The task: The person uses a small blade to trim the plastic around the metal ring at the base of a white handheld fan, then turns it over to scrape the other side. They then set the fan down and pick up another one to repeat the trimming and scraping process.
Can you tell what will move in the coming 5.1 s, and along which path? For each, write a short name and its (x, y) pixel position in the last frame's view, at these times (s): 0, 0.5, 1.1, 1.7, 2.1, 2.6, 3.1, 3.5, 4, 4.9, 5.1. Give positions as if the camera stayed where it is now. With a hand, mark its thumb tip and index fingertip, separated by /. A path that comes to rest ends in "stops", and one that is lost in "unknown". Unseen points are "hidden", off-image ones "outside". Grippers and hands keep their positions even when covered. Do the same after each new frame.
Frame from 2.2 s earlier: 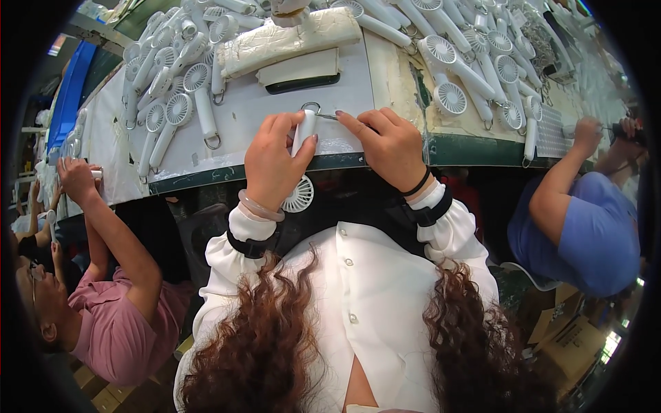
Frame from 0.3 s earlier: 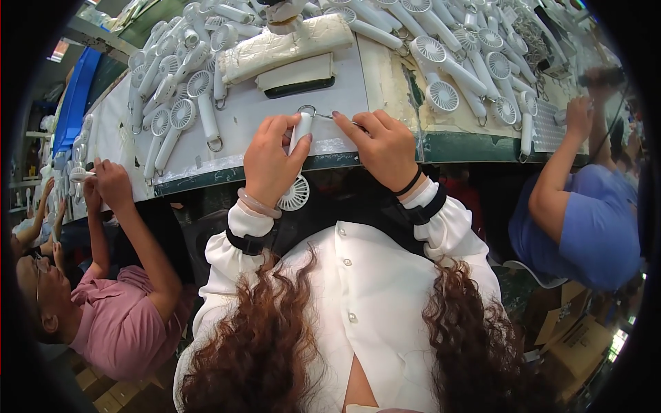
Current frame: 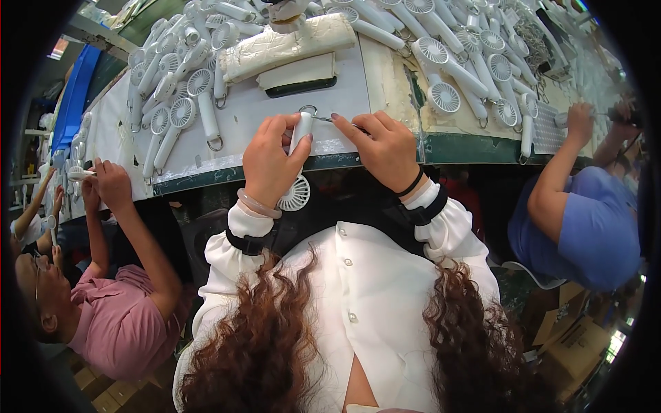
small metal blade tool: (347, 125) (347, 125) (349, 124) (352, 115) (362, 105) (369, 109) (369, 109) (369, 109) (369, 109) (372, 106) (362, 103)
right hand: (362, 136)/(335, 117) (363, 135)/(336, 116) (361, 136)/(338, 118) (369, 129)/(348, 110) (370, 116)/(353, 98) (342, 128)/(329, 114) (338, 120)/(334, 108) (341, 128)/(332, 118) (341, 133)/(331, 125) (376, 110)/(377, 99) (370, 108)/(369, 97)

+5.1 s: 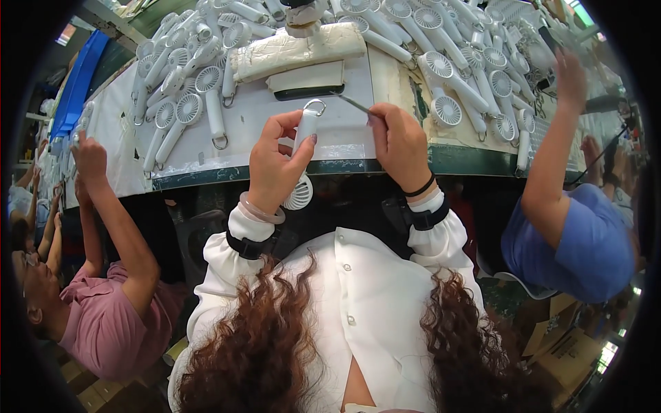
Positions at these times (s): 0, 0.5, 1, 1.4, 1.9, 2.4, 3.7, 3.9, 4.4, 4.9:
white handheld fan with metal ring: (303, 154) (303, 154) (302, 153) (301, 157) (303, 157) (303, 155) (302, 165) (300, 167) (309, 183) (299, 119)
small metal blade tool: (368, 112) (355, 128) (355, 129) (353, 126) (358, 129) (356, 129) (356, 129) (372, 117) stops
left hand: (314, 139)/(302, 116) (313, 140)/(301, 115) (311, 140)/(300, 114) (311, 140)/(301, 116) (313, 141)/(303, 119) (313, 142)/(303, 118) (308, 142)/(301, 123) (308, 141)/(304, 124) (320, 154)/(321, 138) (290, 129)/(304, 104)
right hand: (374, 117)/(374, 106) (361, 133)/(355, 120) (360, 136)/(352, 123) (363, 131)/(354, 117) (364, 134)/(356, 118) (361, 135)/(354, 120) (362, 135)/(353, 120) (373, 128)/(367, 109) (342, 147)/(331, 124) (333, 151)/(335, 137)

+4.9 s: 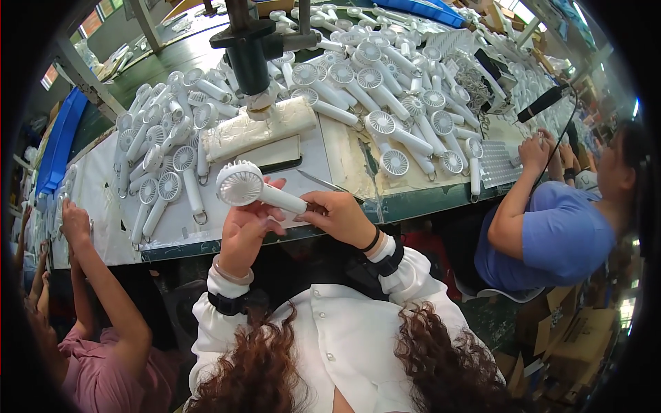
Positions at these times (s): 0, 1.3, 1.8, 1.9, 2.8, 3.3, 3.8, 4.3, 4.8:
white handheld fan with metal ring: (266, 193) (272, 190) (262, 179) (264, 171) (263, 193) (263, 171) (277, 164) (274, 175) (256, 197)
left hand: (259, 203)/(268, 179) (290, 201)/(283, 190) (283, 194)/(275, 184) (284, 187)/(274, 178) (284, 200)/(285, 187) (289, 182)/(275, 180) (295, 172)/(271, 168) (295, 191)/(285, 184) (287, 200)/(280, 190)
right hand: (299, 217)/(299, 204) (310, 192)/(301, 175) stops

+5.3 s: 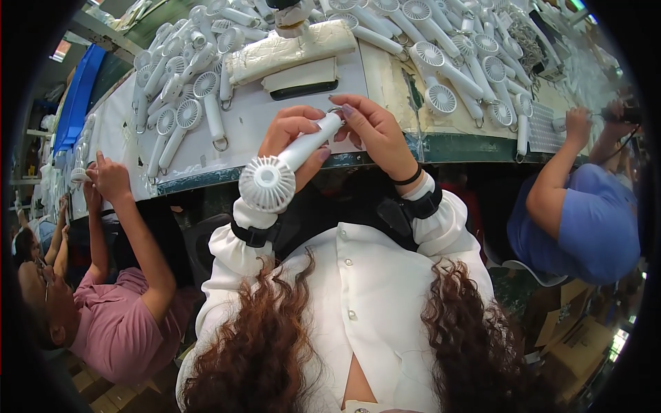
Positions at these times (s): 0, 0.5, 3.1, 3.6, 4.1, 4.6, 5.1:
white handheld fan with metal ring: (292, 158) (317, 166) (294, 150) stops
small metal blade tool: (367, 112) (367, 112) (348, 117) stops
left hand: (328, 151)/(314, 128) (320, 145)/(326, 125) (306, 124)/(306, 121) stops
right hand: (348, 110)/(334, 102) (351, 109)/(335, 101) (352, 122)/(351, 116) unknown

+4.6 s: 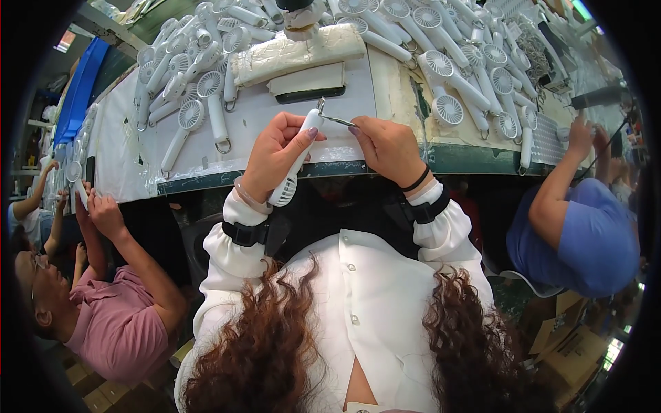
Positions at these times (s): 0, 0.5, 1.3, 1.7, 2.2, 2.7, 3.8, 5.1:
white handheld fan with metal ring: (297, 156) (297, 155) (297, 156) (297, 158) (298, 160) (298, 161) (301, 131) (295, 144)
small metal blade tool: (353, 125) (352, 125) (351, 126) (353, 126) (353, 128) (355, 130) (350, 132) (342, 143)
left hand: (312, 131)/(311, 127) (311, 131)/(308, 126) (307, 127)/(310, 127) (304, 128)/(311, 128) (304, 132)/(310, 130) (307, 136)/(308, 128) (312, 146)/(297, 113) (277, 153)/(303, 126)
right hand: (355, 131)/(356, 126) (352, 131)/(360, 131) (353, 131)/(356, 128) (355, 132)/(355, 126) (356, 132)/(355, 124) (349, 136)/(355, 129) (362, 135)/(359, 122) (352, 142)/(352, 146)

